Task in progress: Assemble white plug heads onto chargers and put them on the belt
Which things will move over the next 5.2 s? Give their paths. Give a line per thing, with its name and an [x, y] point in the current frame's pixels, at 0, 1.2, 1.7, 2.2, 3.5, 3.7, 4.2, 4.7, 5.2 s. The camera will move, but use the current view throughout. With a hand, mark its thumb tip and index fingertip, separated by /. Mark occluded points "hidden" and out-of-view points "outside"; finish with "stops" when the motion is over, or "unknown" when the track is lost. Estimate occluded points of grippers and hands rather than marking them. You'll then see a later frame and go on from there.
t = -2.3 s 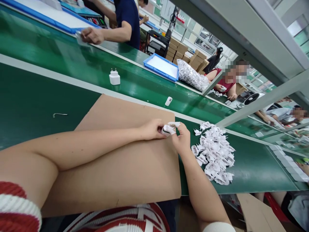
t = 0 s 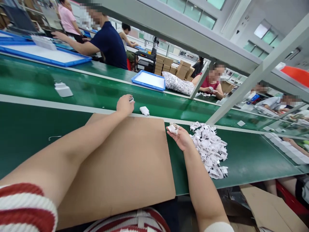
white charger body: [131, 100] [151, 137] [157, 138] [156, 140] [161, 149] [161, 153] [156, 143] [156, 144] [154, 138]
white plug head: [172, 129] [163, 137] [160, 137] [155, 132] [162, 140] [163, 143] [159, 136] [163, 146] [159, 137]
left hand: [134, 103]/[132, 98] [159, 142]/[155, 141] [156, 142]/[153, 136] [159, 142]/[159, 137] [157, 149]/[163, 136] [157, 153]/[165, 139] [160, 141]/[161, 132] [154, 144]/[164, 128] [155, 140]/[161, 130]
right hand: [172, 130]/[172, 124] [163, 139]/[156, 139] [162, 141]/[154, 135] [156, 141]/[159, 126] [166, 148]/[169, 138] [165, 150]/[169, 140] [160, 149]/[166, 136] [161, 143]/[161, 139] [156, 141]/[161, 130]

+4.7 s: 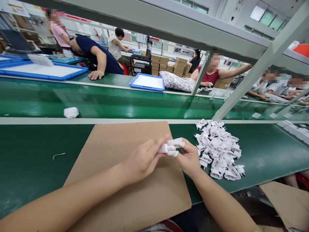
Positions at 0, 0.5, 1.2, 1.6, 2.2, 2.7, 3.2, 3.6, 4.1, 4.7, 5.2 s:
white charger body: [163, 149] [162, 142] [114, 122] [82, 109] stops
white plug head: [170, 148] [168, 141] [114, 118] [78, 103] stops
white charger body: hidden hidden [200, 114] [200, 114] [200, 114] [200, 114] [200, 114] [200, 114] [200, 114] [200, 114] [169, 114]
white plug head: hidden hidden hidden hidden hidden hidden [201, 128] [191, 124] [153, 157] [150, 163] [153, 161]
right hand: [168, 150]/[168, 145] [163, 147]/[166, 134] [168, 142]/[167, 137] [176, 139]/[173, 137] [194, 120]/[199, 115] [205, 126]/[209, 124] [207, 131]/[203, 127] [191, 126]/[189, 124] [150, 158]/[147, 157] [152, 165]/[143, 164] [153, 161]/[147, 162]

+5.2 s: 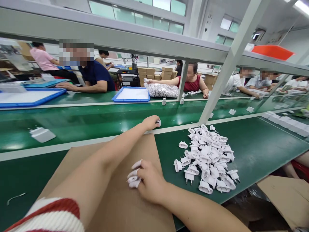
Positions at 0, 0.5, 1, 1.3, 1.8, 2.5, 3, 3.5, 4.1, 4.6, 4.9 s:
white charger body: [158, 122] [143, 156] [151, 159] [150, 159] [146, 160] [141, 161] [136, 157] [127, 124] [120, 126] [112, 130] [112, 130]
white plug head: [134, 180] [134, 157] [123, 156] [110, 163] [115, 167] [120, 164] [130, 159] [125, 121] [118, 123] [110, 125] [110, 125]
white plug head: hidden hidden hidden hidden hidden hidden hidden [174, 145] [145, 161] [144, 162] [145, 166]
left hand: [159, 125]/[160, 122] [142, 164]/[142, 159] [143, 168]/[142, 163] [143, 168]/[142, 163] [144, 168]/[141, 165] [143, 167]/[141, 165] [144, 161]/[144, 153] [134, 126]/[131, 122] [134, 125]/[134, 118] [141, 129]/[144, 127] [160, 123]/[158, 113]
right hand: [134, 181]/[127, 184] [146, 151]/[149, 149] [147, 150]/[150, 141] [142, 157]/[145, 149] [142, 161]/[136, 159] [147, 158]/[143, 164] [152, 151]/[155, 138] [177, 145]/[173, 142] [147, 164]/[139, 163] [145, 164]/[139, 163] [151, 168]/[143, 166]

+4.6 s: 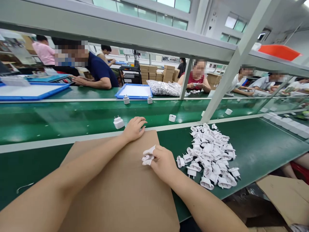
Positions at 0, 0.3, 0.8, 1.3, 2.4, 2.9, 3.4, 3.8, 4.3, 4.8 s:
white charger body: [172, 118] [172, 118] [156, 126] [125, 159] [117, 163] [116, 162] [116, 163] [121, 164] [132, 127] [114, 122]
white plug head: [148, 157] [149, 161] [156, 146] [136, 154] [126, 158] [120, 159] [126, 158] [136, 155] [135, 123] [114, 117]
left hand: [144, 126]/[147, 123] [162, 120]/[161, 110] [158, 128]/[157, 125] [148, 162]/[148, 154] [148, 162]/[145, 161] [148, 161]/[145, 160] [148, 162]/[146, 159] [148, 161]/[147, 158] [137, 127]/[134, 125] [148, 118]/[144, 108]
right hand: [149, 159]/[143, 158] [154, 163]/[147, 161] [151, 145]/[153, 141] [150, 148]/[152, 138] [147, 155]/[146, 157] [145, 154]/[142, 154] [151, 154]/[150, 158] [146, 155]/[143, 153] [182, 164]/[176, 153] [155, 154]/[152, 145]

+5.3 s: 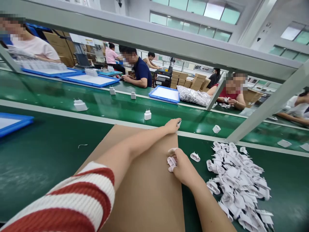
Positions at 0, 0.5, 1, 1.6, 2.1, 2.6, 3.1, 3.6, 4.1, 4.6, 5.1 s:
white charger body: [179, 123] [159, 149] [153, 150] [145, 150] [144, 151] [147, 151] [155, 153] [157, 119] [108, 113] stops
white plug head: [171, 163] [168, 150] [154, 145] [145, 149] [145, 149] [147, 149] [158, 150] [158, 116] [107, 109] stops
white charger body: [216, 129] [216, 129] [216, 129] [216, 129] [216, 129] [216, 129] [216, 129] [216, 129] [177, 122] [160, 147] [160, 151]
white plug head: [195, 157] [195, 157] [195, 157] [195, 157] [195, 157] [195, 157] [195, 157] [186, 153] [176, 155] [175, 150] [175, 147]
left hand: [178, 127]/[181, 120] [163, 154]/[168, 145] [165, 159]/[165, 155] [165, 159]/[163, 156] [164, 159]/[163, 157] [165, 159]/[162, 158] [163, 156]/[161, 158] [159, 120]/[155, 115] [178, 127]/[179, 122] [167, 153]/[161, 146] [164, 158]/[161, 153]
right hand: [172, 169]/[168, 155] [173, 147]/[175, 147] [168, 149]/[171, 144] [165, 152]/[163, 152] [171, 155]/[167, 156] [167, 154]/[164, 152] [167, 153]/[166, 144] [189, 155]/[186, 150] [168, 160]/[171, 154] [169, 149]/[173, 150] [171, 148]/[171, 144]

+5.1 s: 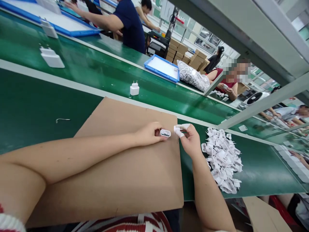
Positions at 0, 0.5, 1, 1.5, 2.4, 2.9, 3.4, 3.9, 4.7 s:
white charger body: [165, 133] [163, 133] [163, 134] [164, 134] [164, 113] [149, 97] stops
white plug head: [177, 130] [169, 133] [169, 133] [169, 132] [165, 110] [150, 93] stops
white plug head: hidden hidden hidden hidden hidden hidden hidden [208, 132] [190, 128]
left hand: [168, 140]/[163, 135] [168, 140]/[163, 137] [168, 140]/[163, 137] [168, 140]/[162, 137] [170, 118]/[168, 113] [162, 100]/[154, 90] [165, 98]/[167, 90] [166, 99]/[169, 93] [165, 100]/[168, 96]
right hand: [176, 131]/[175, 127] [169, 133]/[165, 132] [168, 133]/[165, 133] [172, 136]/[166, 132] [169, 132]/[177, 121] [166, 134]/[174, 125] [170, 133]/[171, 131] [204, 131]/[211, 130] [193, 131]/[187, 124]

